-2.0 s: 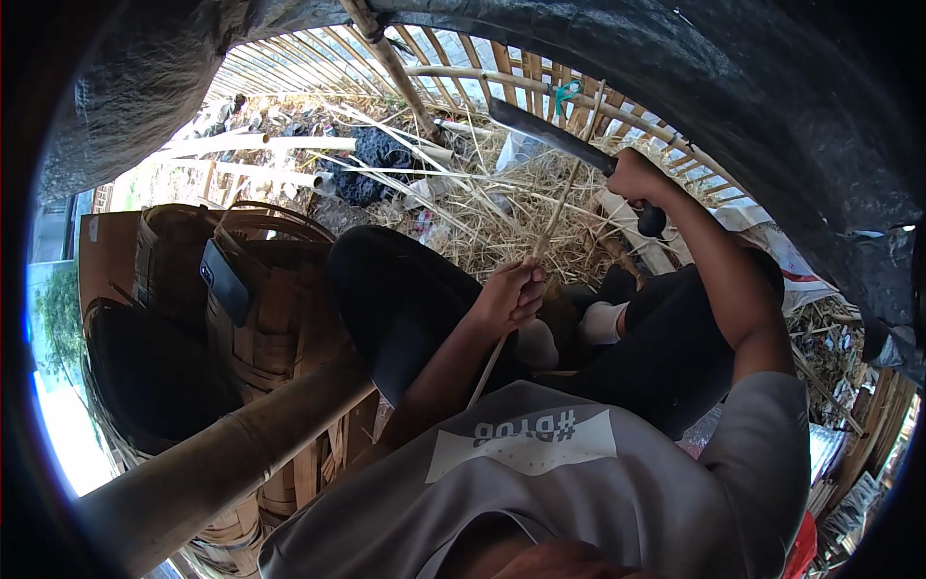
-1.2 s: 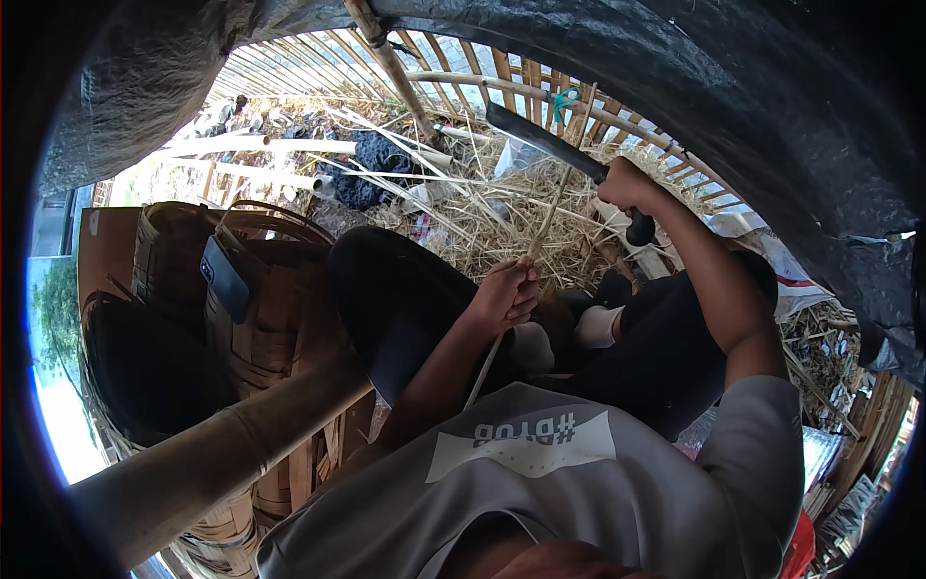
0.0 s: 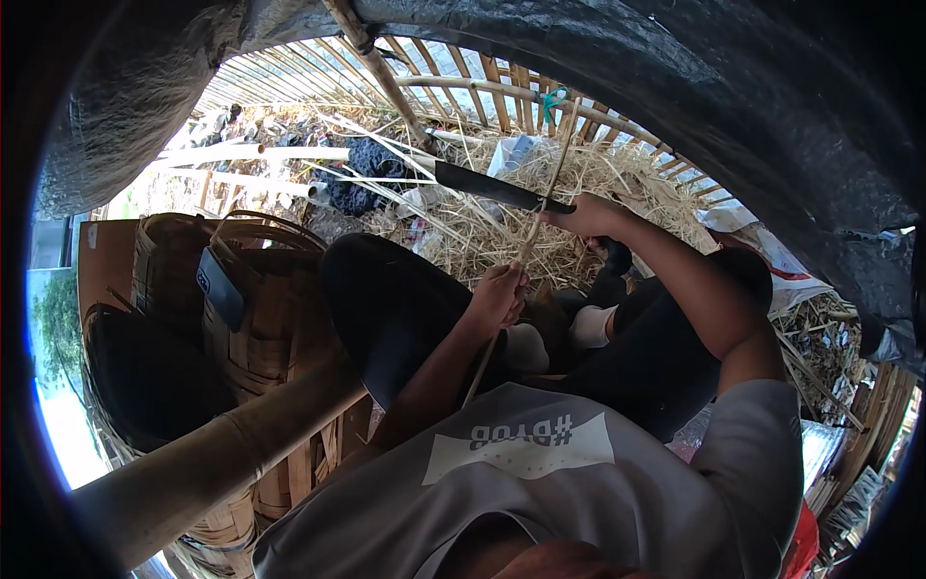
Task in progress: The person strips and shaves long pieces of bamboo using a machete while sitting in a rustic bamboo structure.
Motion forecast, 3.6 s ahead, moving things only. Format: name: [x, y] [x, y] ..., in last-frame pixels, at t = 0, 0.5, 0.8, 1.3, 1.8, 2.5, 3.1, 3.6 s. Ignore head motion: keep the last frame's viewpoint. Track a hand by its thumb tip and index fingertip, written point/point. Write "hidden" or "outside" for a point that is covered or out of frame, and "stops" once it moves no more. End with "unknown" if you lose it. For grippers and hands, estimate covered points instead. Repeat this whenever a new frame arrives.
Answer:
machete with black handle: [524, 198] [522, 199] [520, 194] [516, 184] [507, 213] [511, 206] [517, 208] [529, 189]
right hand: [541, 219]/[580, 228] [537, 204]/[575, 226] [539, 198]/[571, 231] [540, 187]/[569, 224] [533, 204]/[557, 240] [545, 238]/[557, 239] [551, 238]/[571, 229] [561, 237]/[575, 238]

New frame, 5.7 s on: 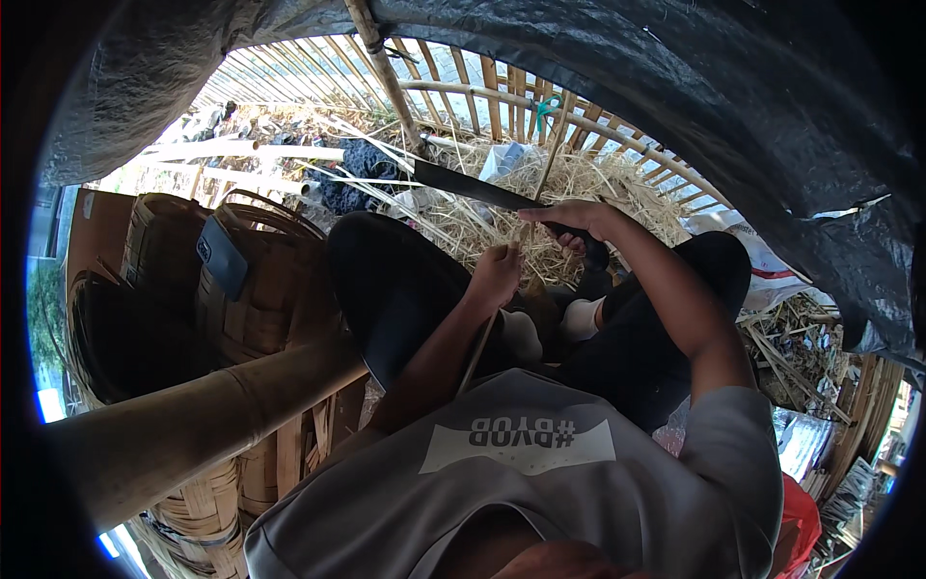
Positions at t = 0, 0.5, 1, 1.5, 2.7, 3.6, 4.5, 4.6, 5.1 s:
machete with black handle: [509, 200] [507, 192] [521, 171] [508, 198] [502, 202] [501, 191] [553, 150] [545, 152] [548, 121]
left hand: [514, 240]/[520, 264] [517, 235]/[521, 263] [520, 230]/[521, 262] [509, 238]/[532, 253] [512, 238]/[521, 257] [508, 228]/[516, 247] [509, 254]/[515, 278] [509, 258]/[515, 282] [488, 216]/[513, 262]
right hand: [525, 209]/[554, 237] [526, 201]/[560, 221] [546, 203]/[566, 208] [547, 221]/[565, 214] [553, 228]/[564, 218] [558, 185]/[561, 182] [599, 167]/[601, 162] [600, 165]/[602, 159] [586, 156]/[593, 154]

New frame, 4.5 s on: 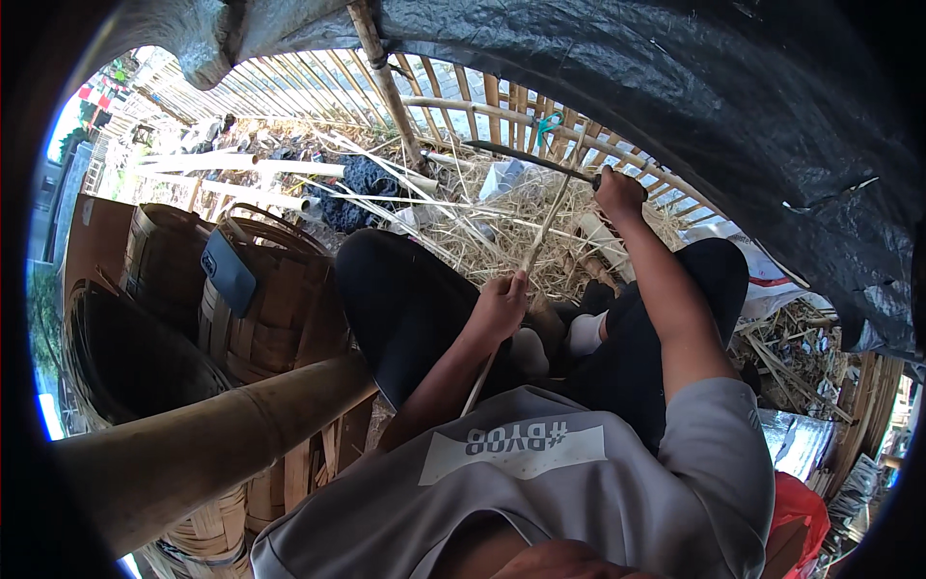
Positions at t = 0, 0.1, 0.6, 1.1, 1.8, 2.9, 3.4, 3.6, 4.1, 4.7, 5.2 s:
machete with black handle: [557, 166] [549, 169] [555, 138] [538, 175] [505, 211] [522, 200] [596, 140] [590, 143] [582, 141] [567, 159] [610, 126]
long thin bamboo strip: [527, 263] [525, 266] [522, 257] [526, 232] [528, 227] [535, 232] [521, 230] [528, 232] [517, 243] [544, 260] [560, 237]
left hand: [520, 270]/[525, 294] [520, 274]/[526, 298] [500, 233]/[525, 278] [530, 223]/[536, 232] [523, 219]/[532, 243] [529, 233]/[536, 255] [516, 226]/[527, 250] [522, 224]/[531, 247] [520, 228]/[526, 241] [546, 284]/[563, 257] [552, 265]/[560, 252]
right hand: [602, 183]/[604, 178] [603, 181]/[606, 175] [592, 173]/[598, 170] [590, 194]/[598, 186] [567, 209]/[571, 201] [579, 212]/[583, 202] [631, 176]/[641, 172] [624, 181]/[635, 178] [604, 203]/[615, 204] [563, 198]/[583, 206] [603, 174]/[620, 185]

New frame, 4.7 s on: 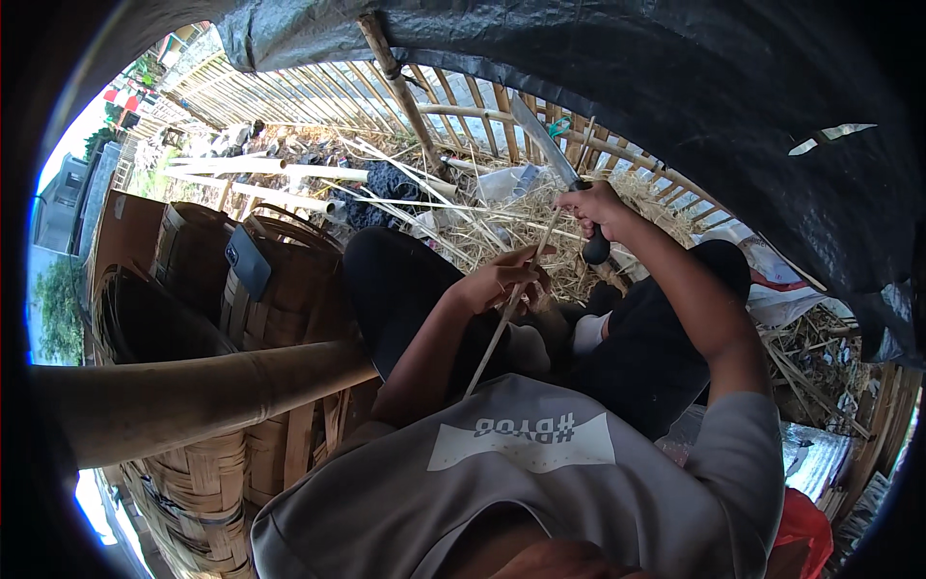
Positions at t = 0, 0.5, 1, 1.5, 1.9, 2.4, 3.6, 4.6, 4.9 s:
machete with black handle: [558, 161] [590, 125] [867, 228] hidden hidden hidden [889, 413] [561, 37] [455, 14]
long thin bamboo strip: [535, 258] [544, 234] [729, 296] [750, 366] [802, 369] [825, 453] [890, 316] [522, 60] outside
left hand: [534, 279]/[554, 254] [534, 260]/[546, 249] [574, 385]/[593, 380] [744, 383]/[751, 376] [841, 403]/[837, 396] [805, 499]/[807, 484] [756, 214]/[761, 221] outside unknown
right hand: [555, 198]/[576, 206] [586, 172]/[604, 182] [847, 227]/[850, 244] unknown

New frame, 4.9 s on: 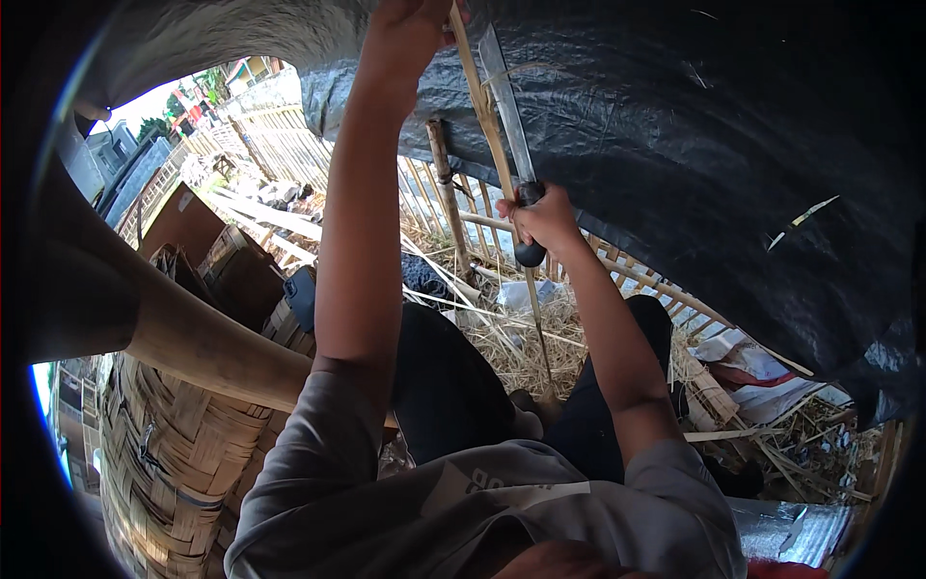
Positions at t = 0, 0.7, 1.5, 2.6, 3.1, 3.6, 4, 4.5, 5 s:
machete with black handle: [518, 148] [647, 181] [569, 205] [652, 258] [644, 260] [641, 267] [633, 272] [488, 292] [483, 312]
long thin bamboo strip: [491, 133] [493, 168] [510, 221] [446, 259] [404, 230] [402, 205] [428, 219] [421, 246] [403, 297]
left hand: outside outside/[470, 27] outside [328, 233]/[379, 232] [228, 188]/[284, 188] [262, 135]/[319, 150] [389, 207]/[426, 213] [412, 263]/[437, 244] [356, 310]/[410, 297]
right hand: [499, 206]/[515, 201] [627, 220]/[644, 249] [519, 268]/[535, 256] [629, 263]/[641, 288] [625, 266]/[641, 294] [622, 277]/[633, 300] [619, 283]/[623, 309] [489, 336]/[500, 342] [486, 364]/[507, 367]

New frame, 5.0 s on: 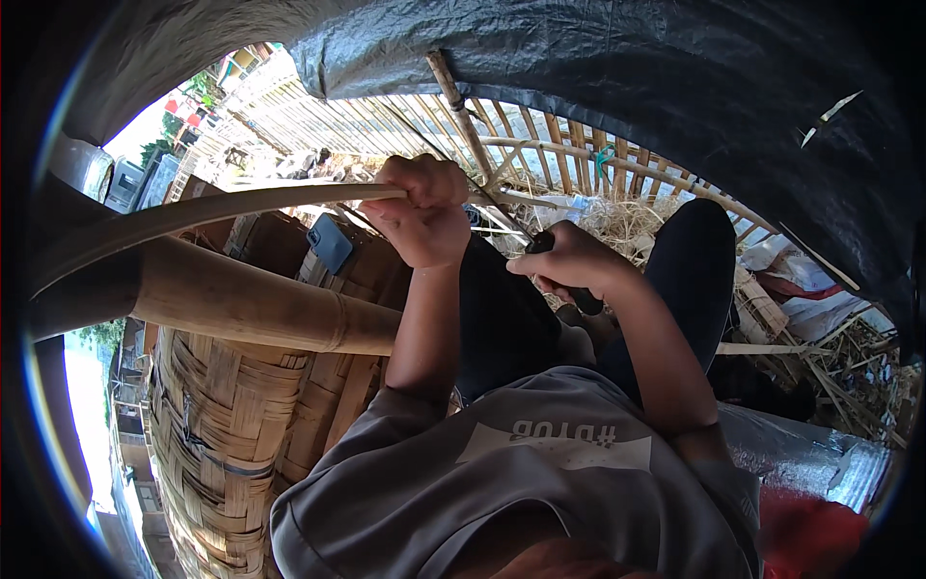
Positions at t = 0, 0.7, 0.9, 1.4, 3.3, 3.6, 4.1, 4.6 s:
machete with black handle: [506, 214] [485, 184] [489, 186] [564, 129] [552, 147] [503, 195] [493, 203] [487, 205]
long thin bamboo strip: [405, 193] [403, 178] [349, 168] [443, 90] [492, 88] [429, 195] [438, 226] [435, 223]
left hand: [354, 214]/[415, 195] [358, 194]/[411, 191] [350, 187]/[403, 185] [370, 66]/[426, 64] [515, 98]/[523, 113] [436, 170]/[444, 197] [453, 197]/[455, 232] [435, 196]/[441, 231]
right hand: [517, 269]/[541, 271] [520, 243]/[529, 235] [530, 228]/[541, 218] [558, 198]/[572, 195] [563, 177]/[579, 187] [524, 235]/[536, 241] [515, 259]/[522, 259] [508, 253]/[512, 256]

